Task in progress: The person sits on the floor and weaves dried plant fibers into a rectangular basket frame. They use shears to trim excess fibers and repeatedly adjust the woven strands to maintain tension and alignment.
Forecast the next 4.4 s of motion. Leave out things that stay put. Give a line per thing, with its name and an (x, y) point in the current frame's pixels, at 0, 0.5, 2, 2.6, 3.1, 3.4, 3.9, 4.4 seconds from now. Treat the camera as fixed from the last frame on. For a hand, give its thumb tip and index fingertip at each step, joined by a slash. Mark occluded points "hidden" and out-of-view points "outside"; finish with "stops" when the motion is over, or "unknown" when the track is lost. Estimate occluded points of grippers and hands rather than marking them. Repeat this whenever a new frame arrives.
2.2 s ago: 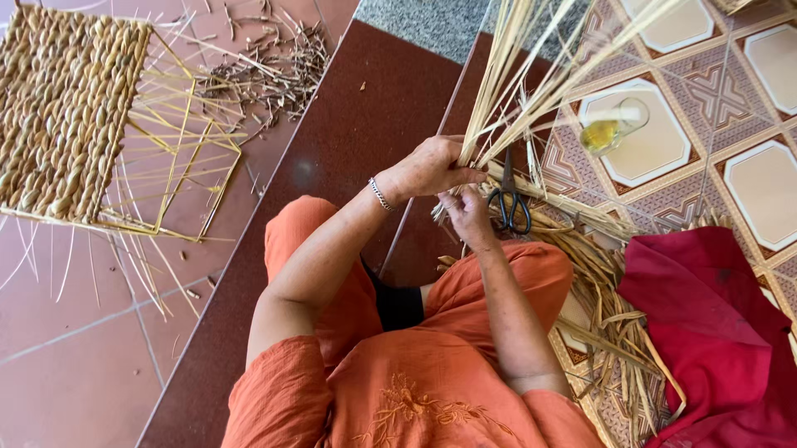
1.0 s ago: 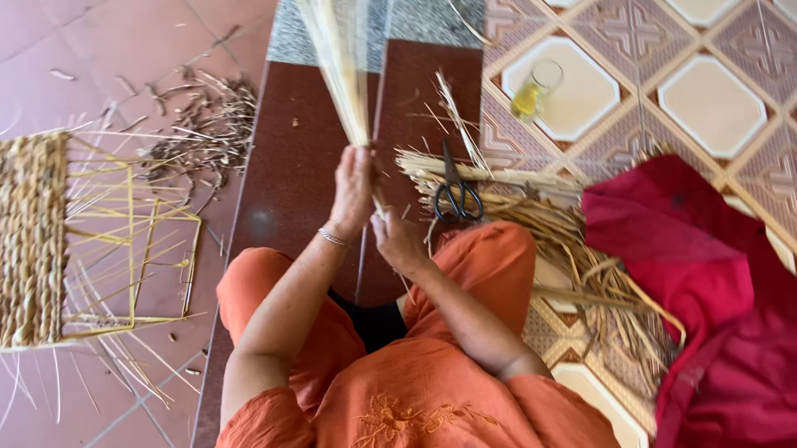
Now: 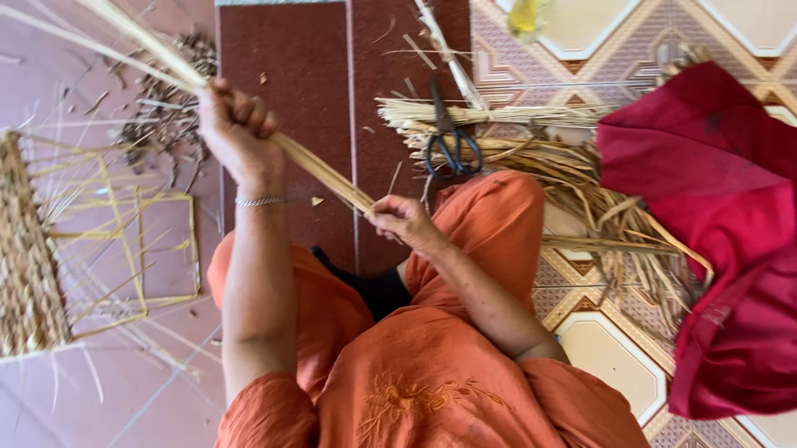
bundle of long pale reed strips: (214, 97) (206, 95) (246, 87) (232, 90) (245, 75) (254, 54) (276, 87) (269, 88)
left hand: (198, 92)/(223, 91) (210, 84)/(230, 85) (244, 84)/(265, 73) (230, 84)/(246, 73) (254, 83)/(264, 73) (280, 90)/(289, 83) (287, 100)/(296, 90) (253, 90)/(284, 71)
right hand: (373, 219)/(370, 216) (370, 222)/(371, 225) (367, 222)/(362, 210) (367, 244)/(366, 238) (366, 228)/(362, 220) (362, 213)/(361, 205) (353, 196)/(353, 190) (346, 195)/(353, 189)

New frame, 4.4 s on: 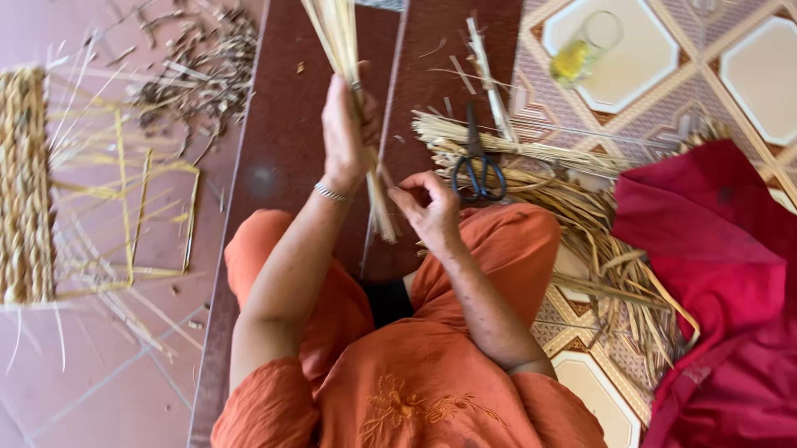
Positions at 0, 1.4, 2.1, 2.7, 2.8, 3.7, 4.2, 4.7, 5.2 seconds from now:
bundle of long pale reed strips: (350, 77) (395, 57) (391, 50) (426, 68) (422, 64) (445, 70) (473, 97) (452, 109) (467, 48)
short thin tying strip: hidden hidden hidden (531, 134) (531, 127) (509, 131) (411, 127) (424, 137) (376, 89)
left hand: (337, 76)/(367, 64) (364, 94)/(369, 85) (360, 94)/(370, 98) (385, 115)/(396, 113) (380, 108)/(390, 108) (393, 114)/(401, 107) (408, 130)/(415, 117) (401, 136)/(404, 127) (401, 117)/(407, 118)
right hand: (393, 192)/(401, 189) (475, 88)/(470, 86) (519, 125)/(517, 125) (533, 150)/(533, 149) (534, 139)/(530, 140) (509, 126)/(510, 122) (423, 146)/(420, 137) (420, 123)/(428, 112) (410, 127)/(413, 101)

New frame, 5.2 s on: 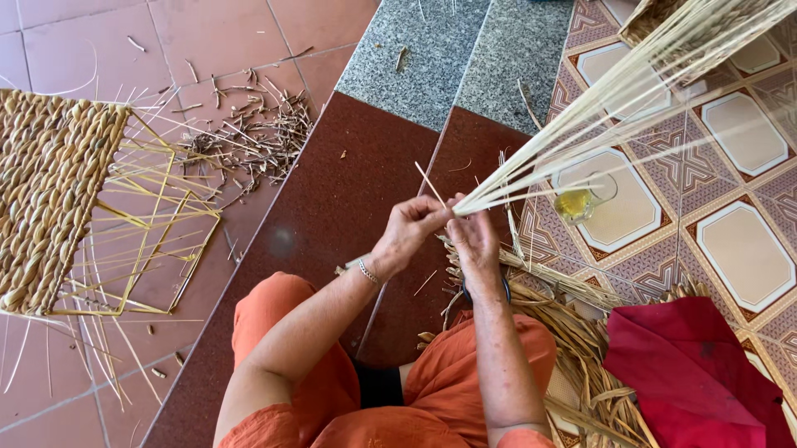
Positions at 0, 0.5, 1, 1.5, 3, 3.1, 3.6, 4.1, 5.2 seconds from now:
bundle of long pale reed strips: (513, 177) (513, 203) (504, 179) (494, 186) (478, 170) (476, 173) (471, 183) (461, 189) (471, 186)
short thin tying strip: (432, 188) (429, 199) (428, 204) (434, 215) (440, 231) (439, 229) (436, 228) (431, 227) hidden
left hand: (447, 214)/(450, 215) (444, 216)/(447, 218) (436, 215)/(436, 225) (437, 227)/(427, 239) (407, 247)/(416, 239) (420, 254)/(430, 245) (413, 241)/(415, 234) (420, 224)/(409, 226) (432, 229)/(420, 235)
right hand: (456, 225)/(460, 204) (452, 220)/(447, 212) (448, 227)/(447, 218) (454, 230)/(450, 226) (441, 234)/(440, 226) (439, 235)/(439, 226) (439, 235)/(440, 223) (434, 236)/(433, 222) (449, 218)/(445, 212)

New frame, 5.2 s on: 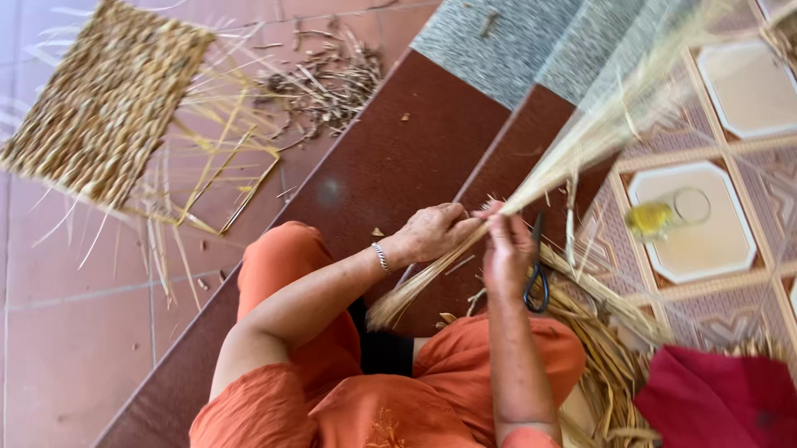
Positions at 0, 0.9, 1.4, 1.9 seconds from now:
bundle of long pale reed strips: (529, 189) (216, 107) (171, 73) (380, 49)
left hand: (475, 225)/(460, 226) (213, 125)/(217, 131) (177, 119)/(188, 124) (385, 77)/(395, 84)
right hand: (497, 218)/(493, 210) (550, 205)/(549, 195) (475, 275)/(488, 259) (417, 308)/(443, 292)

